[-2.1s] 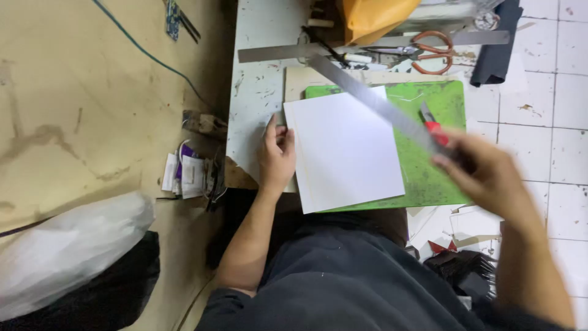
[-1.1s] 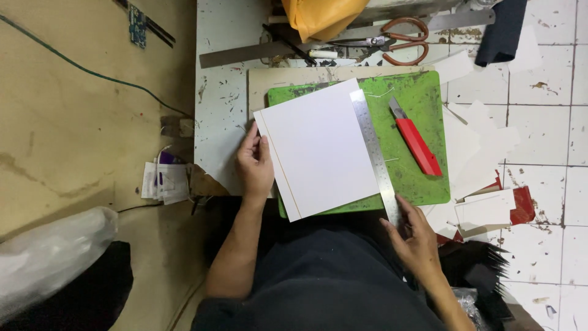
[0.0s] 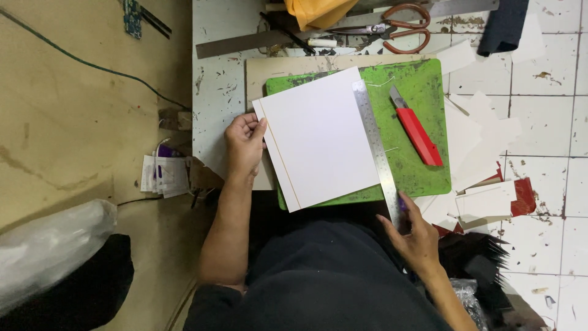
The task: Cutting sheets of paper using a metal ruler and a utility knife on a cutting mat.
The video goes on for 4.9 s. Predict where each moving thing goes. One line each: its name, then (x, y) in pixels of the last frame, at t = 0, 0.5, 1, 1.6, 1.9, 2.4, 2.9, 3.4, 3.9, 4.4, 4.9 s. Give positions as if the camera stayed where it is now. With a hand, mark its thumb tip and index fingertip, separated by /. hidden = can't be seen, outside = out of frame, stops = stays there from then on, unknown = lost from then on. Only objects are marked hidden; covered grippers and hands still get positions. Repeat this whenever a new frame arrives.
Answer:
steel ruler: (379, 154) (378, 153) (377, 153) (331, 141) (320, 136) (321, 134) (321, 134) (321, 133) (322, 133) stops
stack of white paper sheets: (320, 139) (322, 134) (323, 134) (324, 131) (326, 125) stops
left hand: (264, 120)/(262, 117) (262, 119)/(257, 117) (291, 111)/(274, 84) (308, 120)/(295, 90) (317, 132)/(301, 95) (320, 135)/(303, 95) stops
right hand: (382, 220)/(403, 193) (386, 216)/(398, 195) (379, 216)/(394, 191) (350, 205)/(357, 183) (339, 199)/(344, 177) (338, 197)/(344, 176) (338, 196)/(343, 175) (338, 196)/(342, 175) (339, 197)/(343, 174) (342, 206)/(347, 184) (343, 205)/(347, 185)

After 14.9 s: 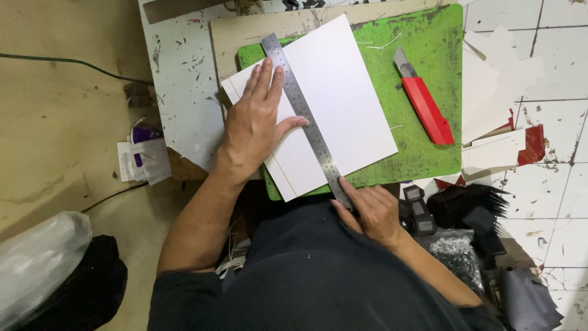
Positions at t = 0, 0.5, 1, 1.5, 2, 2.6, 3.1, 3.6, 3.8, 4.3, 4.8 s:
red utility knife: (424, 103) (424, 103) (424, 103) (424, 103) (424, 103) (424, 103) (424, 103) (424, 103) (424, 103) (422, 95) (305, 81)
left hand: (308, 123)/(279, 69) (309, 122)/(279, 69) (308, 123)/(280, 69) (309, 123)/(278, 69) (308, 122)/(279, 70) (308, 123)/(279, 69) (308, 123)/(278, 69) (311, 119)/(280, 68) (307, 121)/(284, 77) (321, 161)/(284, 85) (319, 162)/(290, 94)
right hand: (334, 199)/(341, 179) (334, 200)/(342, 179) (334, 199)/(341, 179) (334, 199)/(340, 179) (334, 199)/(341, 178) (334, 199)/(341, 178) (334, 200)/(342, 178) (335, 199)/(342, 179) (355, 194)/(362, 171) (415, 112)/(431, 98) (323, 111)/(317, 79)

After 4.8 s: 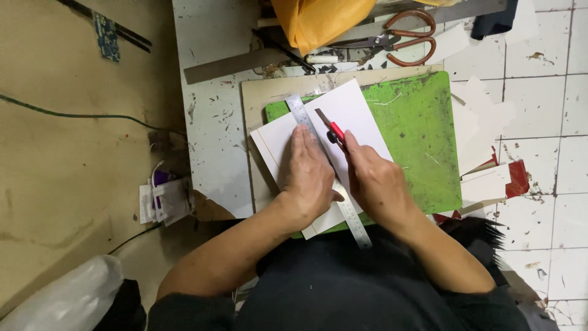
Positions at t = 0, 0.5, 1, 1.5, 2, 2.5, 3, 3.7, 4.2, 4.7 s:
red utility knife: (341, 137) (326, 127) (322, 125) (364, 206) (388, 244) (327, 130) (325, 134) (376, 243) (374, 182) (338, 145)
right hand: (351, 158)/(346, 133) (345, 151)/(332, 123) (344, 153)/(328, 124) (385, 245)/(368, 209) (419, 293)/(395, 247) (344, 161)/(333, 125) (345, 167)/(330, 134) (402, 289)/(382, 249) (385, 215)/(380, 184) (350, 172)/(345, 138)

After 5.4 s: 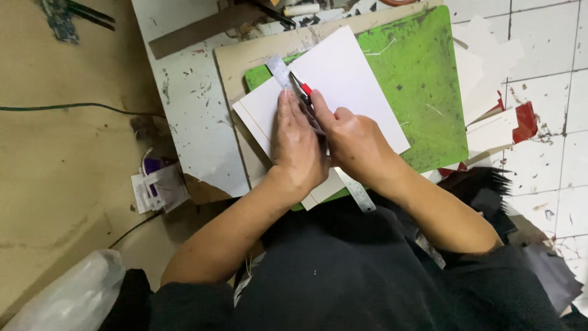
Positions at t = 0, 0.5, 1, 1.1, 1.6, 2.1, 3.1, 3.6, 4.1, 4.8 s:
red utility knife: (310, 94) (376, 199) (379, 155) (357, 137) (317, 96) (306, 88) (378, 202) (345, 133) (349, 119) (307, 86)
right hand: (333, 132)/(315, 93) (405, 247)/(383, 204) (403, 194)/(392, 159) (375, 176)/(365, 138) (330, 144)/(325, 94) (332, 121)/(310, 87) (412, 247)/(385, 205) (364, 168)/(350, 130) (367, 155)/(355, 117) (333, 121)/(313, 86)

